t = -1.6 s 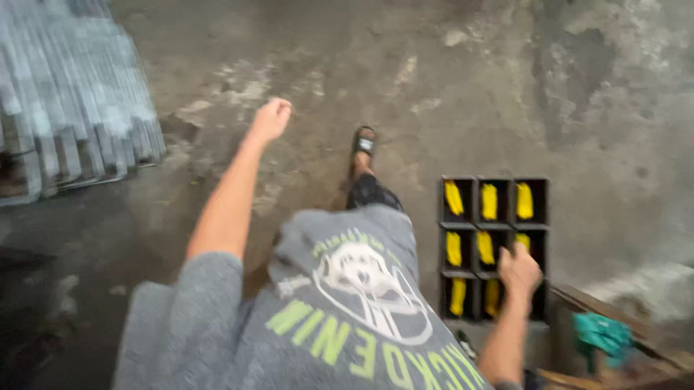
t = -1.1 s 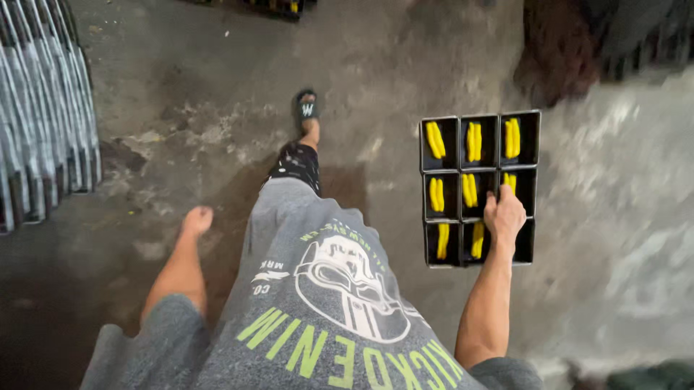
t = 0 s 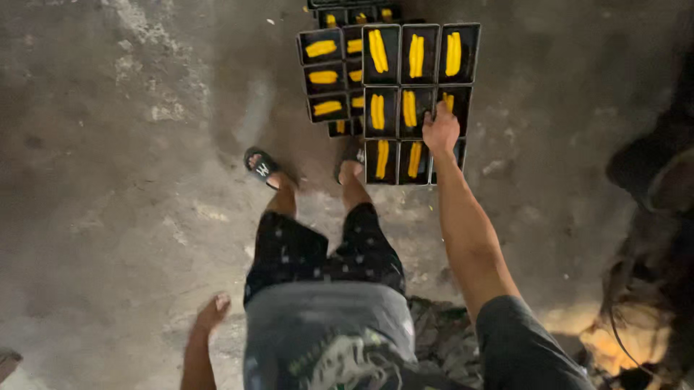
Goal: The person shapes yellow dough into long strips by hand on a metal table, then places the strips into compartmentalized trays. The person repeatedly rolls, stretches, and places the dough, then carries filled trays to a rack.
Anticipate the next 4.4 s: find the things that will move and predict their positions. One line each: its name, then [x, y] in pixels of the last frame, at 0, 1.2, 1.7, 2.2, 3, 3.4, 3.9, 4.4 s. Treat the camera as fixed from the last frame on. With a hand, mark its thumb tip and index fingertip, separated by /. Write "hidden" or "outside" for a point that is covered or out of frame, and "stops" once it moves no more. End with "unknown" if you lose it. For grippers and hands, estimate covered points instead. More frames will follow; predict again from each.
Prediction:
black nine-compartment tray of dough strips: [416, 104] [356, 65] [356, 65] hidden hidden hidden hidden hidden
left hand: [234, 286]/[226, 280] [227, 289]/[227, 280] [79, 300]/[78, 294] outside outside outside outside outside
right hand: [427, 110]/[437, 105] [370, 192]/[372, 176] [222, 203]/[227, 185] outside outside outside outside outside

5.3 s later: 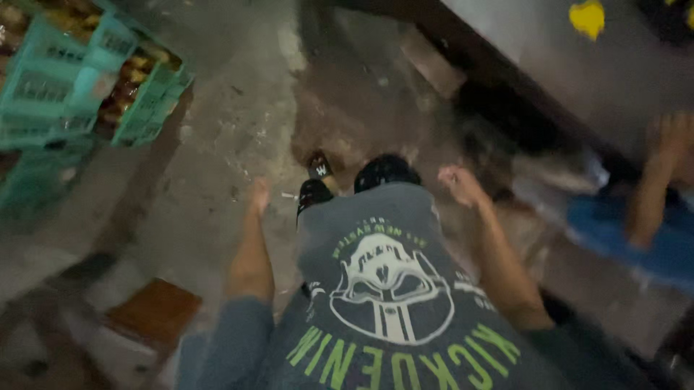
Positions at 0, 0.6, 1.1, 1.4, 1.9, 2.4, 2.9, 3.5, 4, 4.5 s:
left hand: [267, 171]/[264, 172] [381, 4]/[383, 1] outside outside outside outside outside outside outside outside
right hand: [434, 174]/[436, 166] outside outside outside outside outside outside outside outside outside

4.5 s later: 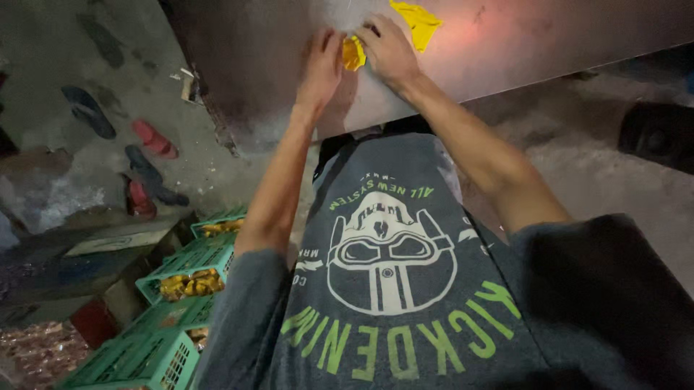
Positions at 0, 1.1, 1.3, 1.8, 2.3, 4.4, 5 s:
yellow dough piece: [354, 52] hidden hidden hidden [347, 88] [307, 22] [307, 22]
yellow dough piece: outside outside outside outside outside hidden [382, 58]
left hand: [345, 51]/[346, 30] [246, 168]/[245, 164] [229, 188]/[228, 183] [229, 179]/[230, 176] [255, 159]/[254, 153] [357, 86]/[362, 74] [364, 76]/[364, 49]
right hand: [360, 45]/[359, 37] [331, 40]/outside [334, 28]/outside [346, 44]/[356, 18] [370, 63]/[376, 56] unknown

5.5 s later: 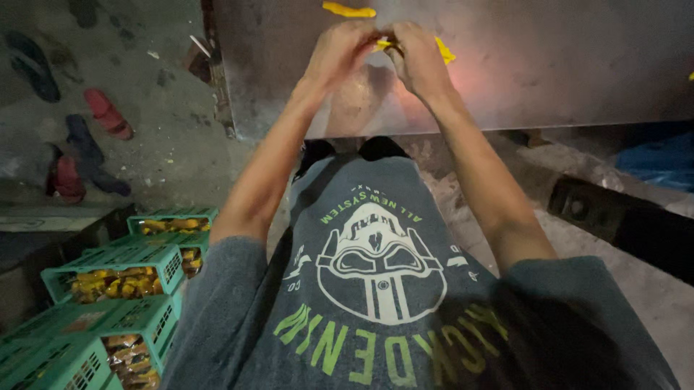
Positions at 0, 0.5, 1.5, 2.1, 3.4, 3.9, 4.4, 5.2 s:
yellow dough piece: [384, 44] [370, 75] [368, 89] hidden [370, 69] stops
yellow dough piece: [445, 51] [445, 51] [445, 51] [445, 51] [445, 51] [417, 70] stops
left hand: [378, 46]/[380, 36] [357, 104]/[364, 78] [362, 96]/[361, 86] [256, 152]/[253, 145] [244, 151]/[243, 145] [348, 117]/[354, 109] [327, 138]/[329, 129] [348, 109]/[353, 92]
right hand: [386, 51]/[386, 37] [380, 96]/[381, 78] [372, 91]/[371, 81] [353, 63]/[382, 25] unknown

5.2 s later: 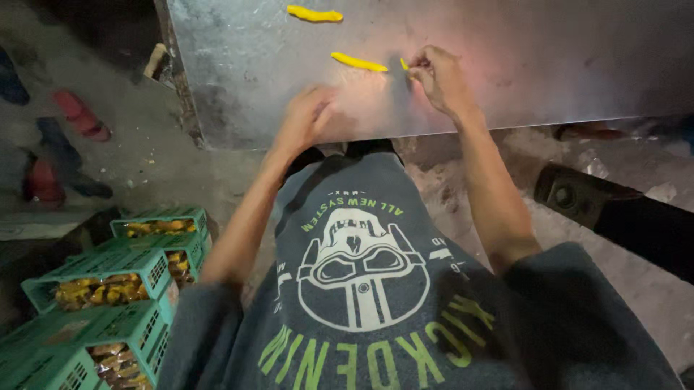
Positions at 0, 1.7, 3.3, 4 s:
yellow dough piece: [314, 14] [314, 14] [343, 38] [334, 40]
left hand: [332, 107]/[337, 89] [258, 86]/[251, 78] [328, 45]/[328, 21] [327, 45]/[324, 34]
right hand: [411, 71]/[414, 64] outside [362, 47]/[365, 31] [348, 50]/[350, 43]

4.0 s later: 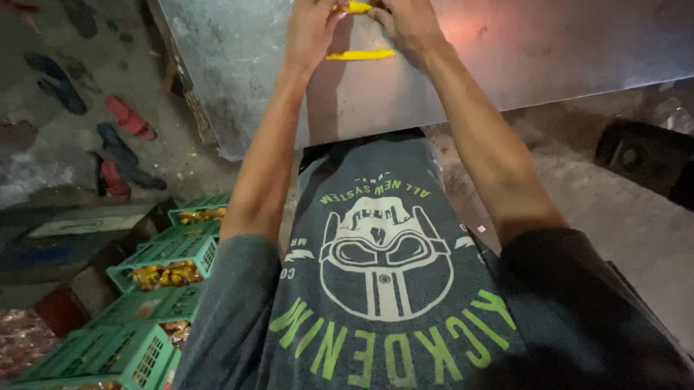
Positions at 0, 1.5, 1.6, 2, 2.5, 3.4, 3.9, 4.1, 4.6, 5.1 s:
yellow dough piece: [356, 7] hidden hidden outside outside outside outside outside outside hidden
black nine-compartment tray of dough strips: outside outside outside outside outside outside outside outside [533, 238] [511, 318]
left hand: [348, 13]/[344, 1] [294, 63]/[289, 46] [292, 63]/[288, 47] [290, 56]/[283, 39] [292, 69]/[286, 53] [289, 58]/[286, 45] [311, 54]/[303, 41] [313, 52]/[304, 38] [319, 46]/[311, 30] [407, 195]/[405, 185]

